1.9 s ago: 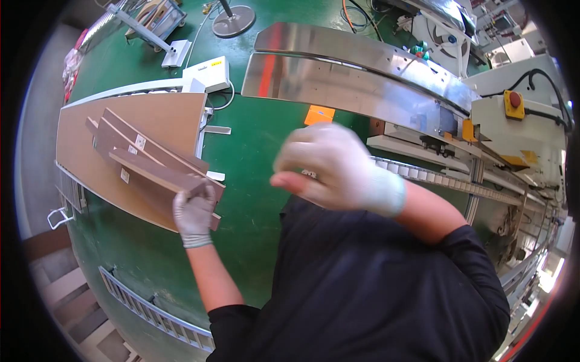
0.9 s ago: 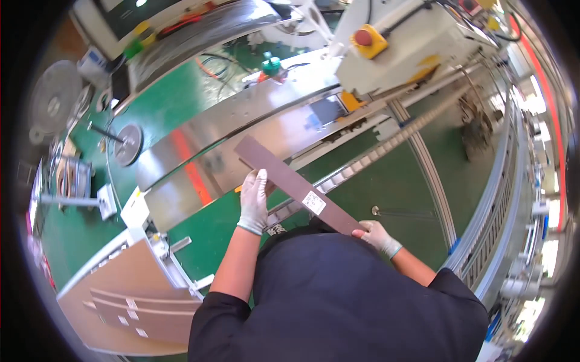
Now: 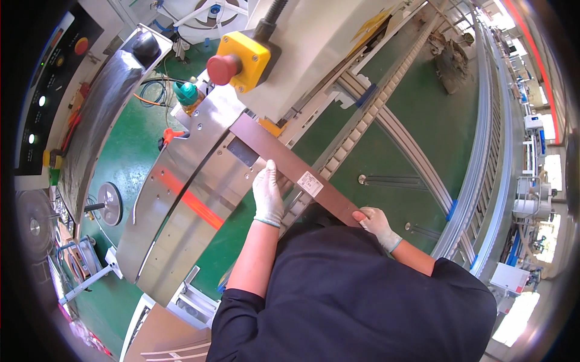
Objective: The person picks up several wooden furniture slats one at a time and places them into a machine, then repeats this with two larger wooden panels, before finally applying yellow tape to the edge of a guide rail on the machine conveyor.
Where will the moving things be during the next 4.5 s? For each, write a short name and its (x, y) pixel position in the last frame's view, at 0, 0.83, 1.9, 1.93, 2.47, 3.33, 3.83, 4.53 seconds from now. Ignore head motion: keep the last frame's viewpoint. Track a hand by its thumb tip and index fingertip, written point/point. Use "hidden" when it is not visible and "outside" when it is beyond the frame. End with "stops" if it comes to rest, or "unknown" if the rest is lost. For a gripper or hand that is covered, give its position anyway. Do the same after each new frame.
short brown wooden slat with white label: (297, 170) (367, 115) hidden hidden hidden hidden hidden hidden
long brown wooden slat with white label: (186, 358) (186, 358) (186, 358) (186, 358) (192, 361) outside outside (239, 287)
left hand: (269, 161)/(281, 164) (325, 101)/(329, 109) (240, 342)/(243, 329) (239, 344)/(242, 331) (234, 352)/(223, 335) (239, 341)/(240, 325) (238, 314)/(240, 300) (188, 258)/(190, 247)
right hand: (353, 214)/(359, 218) (396, 141)/(399, 141) (260, 236)/(262, 226) (258, 239)/(260, 229) (236, 269)/(236, 258) (233, 272)/(232, 263) (234, 317)/(223, 310) (341, 252)/(347, 242)

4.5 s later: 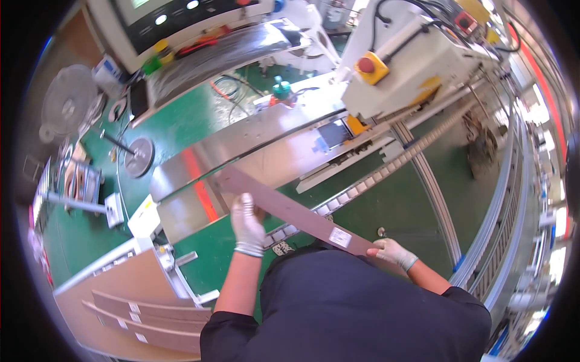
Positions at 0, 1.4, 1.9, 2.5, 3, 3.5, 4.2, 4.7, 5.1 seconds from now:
long brown wooden slat with white label: (304, 217) (395, 156) (431, 147) (458, 144) stops
long brown wooden slat with white label: hidden hidden hidden hidden (152, 314) (160, 324) (248, 249) (355, 191) (364, 174)
left hand: (242, 197)/(247, 191) (359, 147)/(363, 153) (387, 129)/(388, 136) (331, 192)/(320, 188) (205, 315)/(212, 308) (236, 284)/(238, 271) (186, 230)/(191, 222) (324, 174)/(328, 180) (328, 163)/(333, 170)
right hand: (368, 254)/(372, 252) (407, 225)/(409, 235) (430, 196)/(428, 205) (355, 191)/(357, 184) (321, 210)/(323, 203) (252, 269)/(237, 256) (367, 236)/(364, 227) (378, 263)/(377, 267) (383, 251)/(382, 256)

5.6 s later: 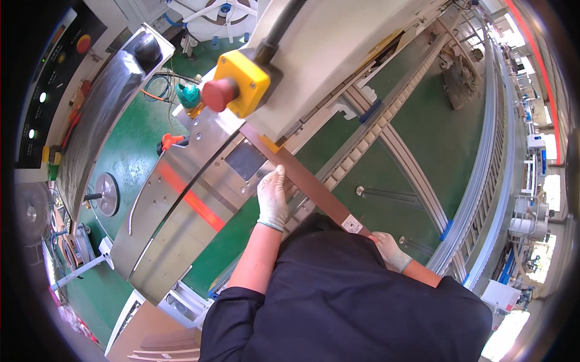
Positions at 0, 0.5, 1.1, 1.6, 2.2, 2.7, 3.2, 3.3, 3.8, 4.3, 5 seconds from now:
long brown wooden slat with white label: (315, 190) (389, 151) (432, 129) (459, 192) (459, 192) (459, 192) (459, 192) (459, 192) (459, 192) (459, 192) hidden
long brown wooden slat with white label: (175, 356) (175, 356) (175, 356) (175, 356) (180, 358) outside (201, 331) (207, 322) (275, 269) (285, 230) (368, 169)
left hand: (280, 167)/(288, 169) (321, 123)/(325, 127) (355, 154)/(343, 152) (229, 258)/(222, 264) (214, 344)/(213, 335) (231, 321)/(228, 306) (174, 322)/(171, 313) (163, 306)/(163, 296) (256, 218)/(263, 216) (254, 189)/(267, 191) (306, 135)/(316, 141)
right hand: (368, 237)/(369, 241) (396, 197)/(392, 203) (410, 137)/(414, 130) (287, 218)/(282, 206) (255, 235)/(256, 224) (225, 318)/(208, 313) (285, 270)/(278, 257) (303, 265)/(301, 252) (328, 261)/(331, 261) (335, 243)/(336, 247) (375, 196)/(373, 203)

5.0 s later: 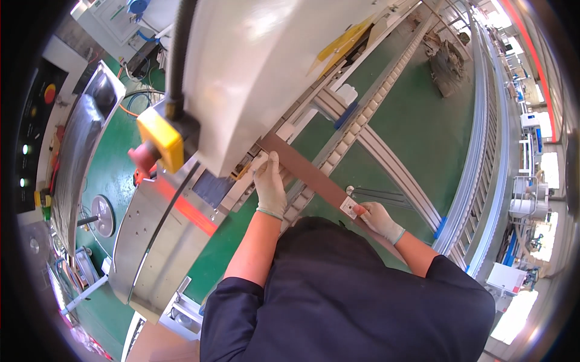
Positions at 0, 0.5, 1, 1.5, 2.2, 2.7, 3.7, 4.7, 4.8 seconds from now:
long brown wooden slat with white label: (332, 192) (379, 146) (416, 156) (416, 156) hidden hidden hidden hidden hidden
long brown wooden slat with white label: outside outside outside outside outside outside outside (195, 331) (200, 325)
left hand: (272, 153)/(284, 157) (318, 120)/(320, 128) (252, 236)/(240, 229) (231, 344)/(232, 338) (216, 358)/outside (229, 354)/outside (234, 340)/(235, 330) (174, 281)/(182, 271) (183, 272)/(191, 263)
right hand: (354, 207)/(355, 212) (379, 152)/(380, 154) (270, 223)/(273, 213) (246, 242)/(252, 231) (212, 280)/(216, 269) (212, 278)/(217, 269) (215, 318)/(205, 316) (310, 283)/(319, 273) (313, 283)/(323, 275)

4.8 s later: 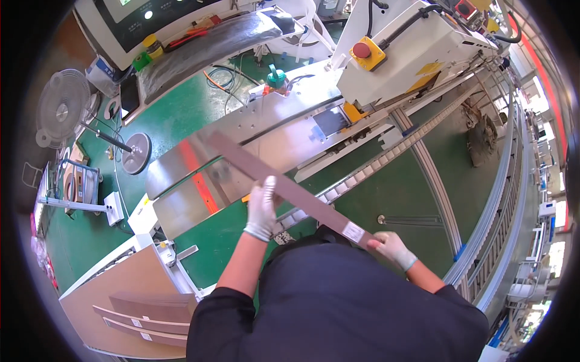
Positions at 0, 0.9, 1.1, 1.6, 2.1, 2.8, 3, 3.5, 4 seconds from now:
long brown wooden slat with white label: (301, 197) (364, 157) (372, 148) (417, 133) (448, 130) (458, 129) (458, 129) hidden hidden
long brown wooden slat with white label: (140, 322) (140, 322) (140, 322) (140, 322) (140, 322) (140, 322) (140, 322) (154, 337) (169, 319)
left hand: (268, 177)/(274, 178) (326, 150)/(332, 159) (336, 144)/(341, 154) (366, 125)/(370, 134) (390, 114)/(389, 123) (257, 224)/(243, 223) (230, 317)/(232, 312) (212, 310)/(217, 307) (248, 256)/(258, 245)
right hand: (368, 244)/(374, 244) (387, 248)/(386, 255) (395, 242)/(393, 250) (417, 214)/(417, 228) (437, 187)/(436, 196) (346, 176)/(348, 174) (330, 184)/(332, 181) (276, 212)/(275, 213) (258, 249)/(250, 242)

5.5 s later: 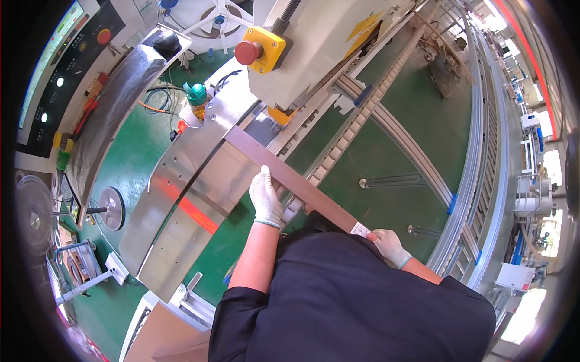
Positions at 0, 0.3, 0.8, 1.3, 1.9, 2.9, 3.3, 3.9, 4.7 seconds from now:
long brown wooden slat with white label: (304, 190) (308, 168) (354, 136) (393, 105) (427, 93) (427, 93) hidden hidden hidden
brown wooden slat with white and green labels: hidden hidden hidden hidden hidden outside outside outside (231, 292)
left hand: (264, 165)/(272, 166) (273, 156)/(282, 159) (294, 130)/(302, 134) (324, 93)/(331, 98) (333, 163)/(322, 150) (236, 358)/(241, 360) (239, 350)/(241, 355) (246, 326)/(243, 316) (184, 270)/(185, 260)
right hand: (368, 234)/(370, 239) (374, 226)/(376, 231) (389, 201)/(394, 209) (405, 166)/(404, 176) (364, 118)/(368, 103) (260, 227)/(264, 219) (246, 244)/(249, 236) (253, 314)/(237, 307) (342, 233)/(351, 227)

